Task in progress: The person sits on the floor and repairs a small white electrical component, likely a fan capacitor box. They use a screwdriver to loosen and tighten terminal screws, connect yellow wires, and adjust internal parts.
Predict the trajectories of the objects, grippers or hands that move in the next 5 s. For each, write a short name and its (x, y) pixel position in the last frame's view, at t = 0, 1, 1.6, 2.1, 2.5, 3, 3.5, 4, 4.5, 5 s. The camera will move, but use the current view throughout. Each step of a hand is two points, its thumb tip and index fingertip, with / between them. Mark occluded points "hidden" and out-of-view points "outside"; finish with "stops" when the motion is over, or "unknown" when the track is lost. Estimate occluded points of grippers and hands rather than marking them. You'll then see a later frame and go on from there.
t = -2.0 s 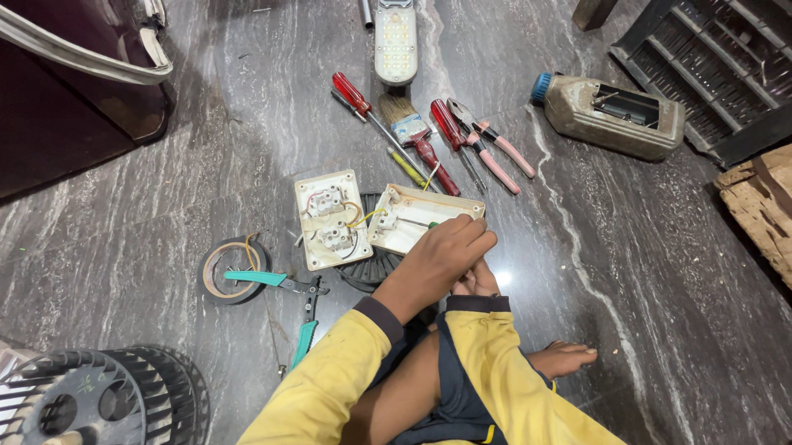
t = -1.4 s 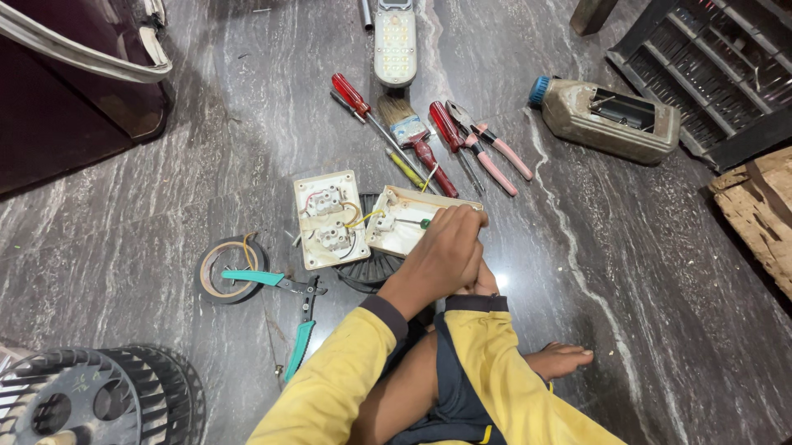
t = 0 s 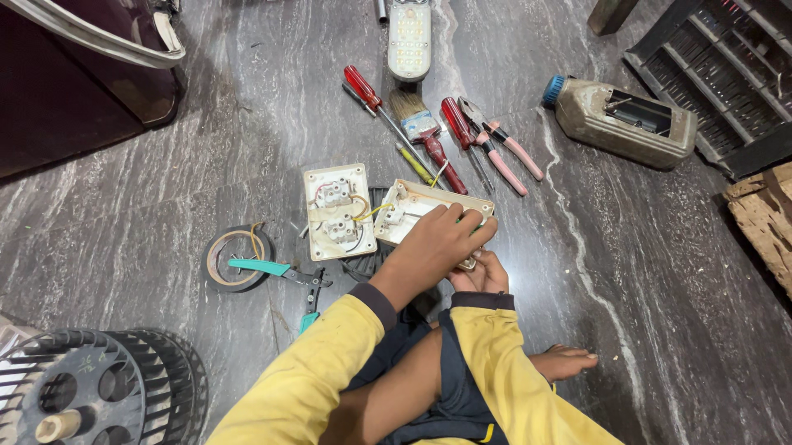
green-handled screwdriver: (433, 219) (441, 222) (460, 207) (247, 234) (243, 227) (239, 218) (282, 232) (333, 260) (363, 281) (362, 274)
white plastic electrical box: (432, 219) (434, 220) (446, 217) (448, 216) (453, 213) (455, 212) (449, 212) stops
short yellow wire piece: (257, 242) (257, 242) (257, 242) (267, 239) (272, 237) (256, 202) (290, 209) (333, 236) (386, 267) (389, 266)
left hand: (465, 249)/(488, 222) (473, 253)/(487, 234) (464, 229)/(488, 196) (269, 218)/(250, 202) (277, 237)/(272, 230) (265, 198)/(256, 203) (307, 211)/(299, 219) (361, 239)/(353, 237) (392, 269)/(387, 269) (388, 262)/(380, 266)
right hand: (476, 241)/(458, 225) (478, 238)/(464, 229) (487, 235)/(468, 208) (490, 245)/(470, 211) (495, 234)/(481, 208) (501, 227)/(482, 207) (504, 222)/(485, 212) (459, 259)/(452, 257) (432, 254)/(403, 259) (425, 266)/(417, 263)

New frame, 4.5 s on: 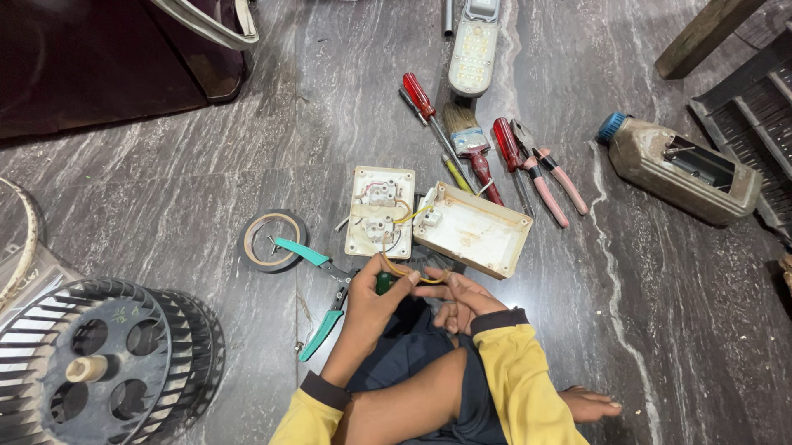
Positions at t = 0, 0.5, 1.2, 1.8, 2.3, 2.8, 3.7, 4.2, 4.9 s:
green-handled screwdriver: (382, 284) (382, 277) (375, 252) (361, 235) (367, 230) (359, 235) (353, 235) (356, 251) (383, 252)
short yellow wire piece: (407, 274) (410, 274) (410, 267) (405, 246) (418, 241) (413, 240) (409, 239) (412, 246) (422, 234)
left hand: (413, 278)/(408, 277) (409, 270)/(400, 272) (400, 232)/(401, 225) (378, 218)/(382, 225) (385, 219)/(385, 216) (378, 225)/(378, 219) (362, 234)/(355, 232) (372, 248)/(366, 244) (389, 249)/(397, 231)
right hand: (454, 270)/(424, 270) (445, 281)/(437, 276) (439, 277)/(433, 270) (423, 219)/(415, 226) (446, 214)/(447, 221) (438, 207)/(438, 216) (433, 205)/(433, 214) (430, 203)/(432, 215) (437, 203)/(438, 218)

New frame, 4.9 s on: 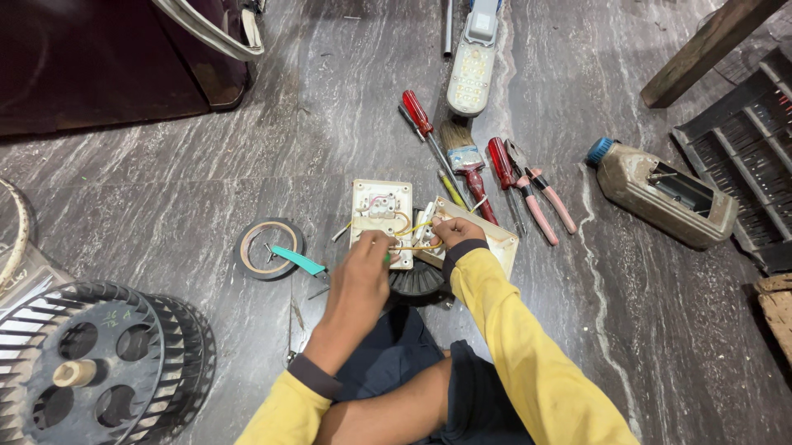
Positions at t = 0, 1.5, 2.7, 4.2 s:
green-handled screwdriver: (376, 263) (386, 277) (370, 280) (366, 275)
left hand: (382, 260)/(391, 243) (401, 271)/(408, 251) (401, 268)/(407, 248) (397, 261)/(409, 238)
right hand: (430, 217)/(431, 232) (429, 229)/(437, 243) (424, 248)/(427, 231) (420, 262)/(421, 239)

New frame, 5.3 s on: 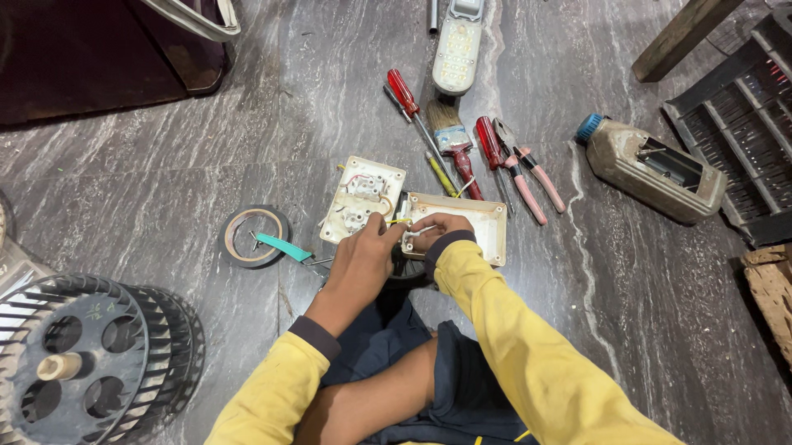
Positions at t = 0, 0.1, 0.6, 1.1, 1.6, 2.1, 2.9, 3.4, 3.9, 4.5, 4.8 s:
green-handled screwdriver: (356, 255) (355, 255) (355, 254) (366, 263) (375, 272) (376, 272) (378, 263) (377, 219) (350, 254) (350, 277) (367, 269)
left hand: (382, 250)/(403, 224) (382, 250)/(403, 224) (388, 244)/(405, 225) (411, 276)/(412, 250) (411, 264)/(420, 244) (408, 268)/(417, 249) (385, 280)/(390, 241) (390, 221)/(385, 204) (358, 259)/(346, 254) (360, 271)/(353, 270) (371, 272)/(367, 260)
right hand: (410, 242)/(413, 230) (411, 241)/(412, 230) (411, 240)/(423, 225) (408, 238)/(428, 228) (418, 233)/(432, 225) (494, 227)/(536, 201) (468, 236)/(497, 208) (464, 236)/(498, 206) (468, 236)/(497, 208) (470, 237)/(493, 211) (470, 239)/(495, 215)

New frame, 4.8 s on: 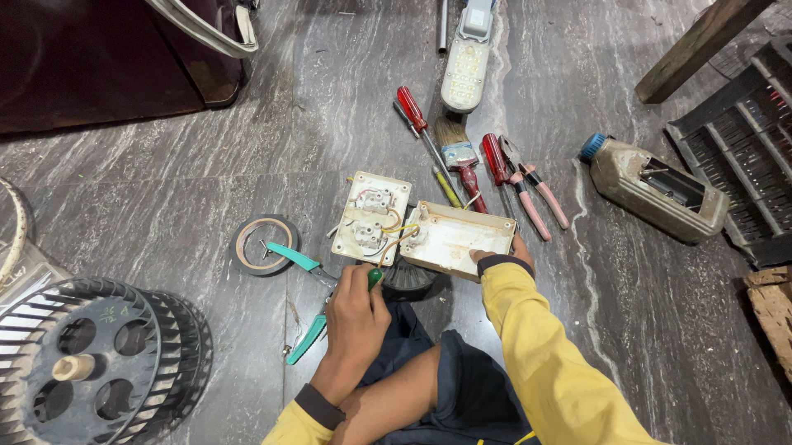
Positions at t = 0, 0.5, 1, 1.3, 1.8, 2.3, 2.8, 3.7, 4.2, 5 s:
green-handled screwdriver: (371, 279) (375, 291) (383, 293) (373, 286) (367, 272) (355, 263) (368, 264) (365, 237) (367, 237) (369, 256)
short yellow wire piece: (390, 247) (389, 249) (401, 258) (396, 252) (395, 238) (393, 220) (394, 242) (388, 245) (389, 248) (398, 235)
left hand: (376, 283)/(372, 271) (379, 291)/(375, 290) (383, 293)/(381, 288) (377, 288)/(376, 277) (376, 266)/(370, 259) (367, 255)/(363, 250) (382, 266)/(376, 254) (383, 243)/(368, 240) (381, 242)/(367, 242) (376, 259)/(375, 250)
right hand: (474, 252)/(499, 229) (471, 254)/(497, 231) (482, 258)/(525, 231) (484, 241)/(490, 224) (413, 267)/(423, 228) (416, 266)/(427, 234) (396, 264)/(384, 233) (395, 253)/(391, 248) (395, 251)/(389, 250) (406, 240)/(406, 235)

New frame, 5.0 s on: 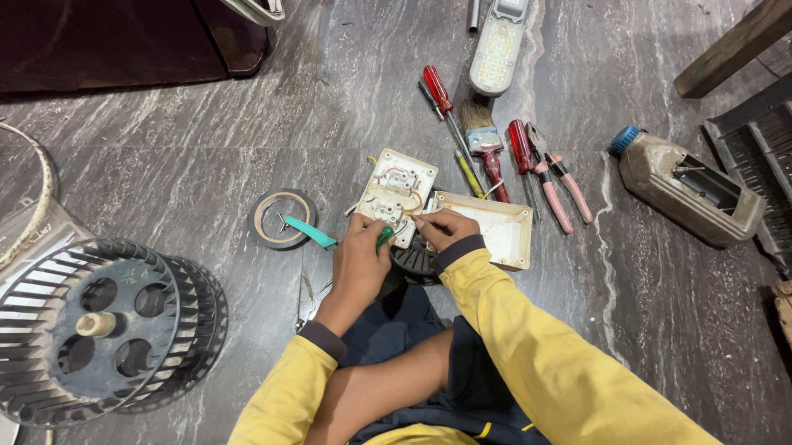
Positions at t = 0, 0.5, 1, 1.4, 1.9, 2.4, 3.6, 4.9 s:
green-handled screwdriver: (382, 239) (380, 240) (382, 243) (385, 243) (362, 232) (348, 224) (356, 220) (359, 215)
short yellow wire piece: (412, 219) (409, 224) (410, 233) (410, 229) (406, 232) stops
left hand: (389, 242)/(388, 233) (386, 244)/(389, 237) (389, 245)/(391, 239) (391, 247)/(394, 240) (374, 228)/(373, 221) (363, 220)/(356, 212) (361, 226)/(358, 214) (365, 219)/(362, 211)
right hand: (420, 224)/(420, 219) (413, 230)/(414, 222) (415, 241)/(413, 231) (413, 239)/(413, 231) (409, 244)/(407, 235) stops

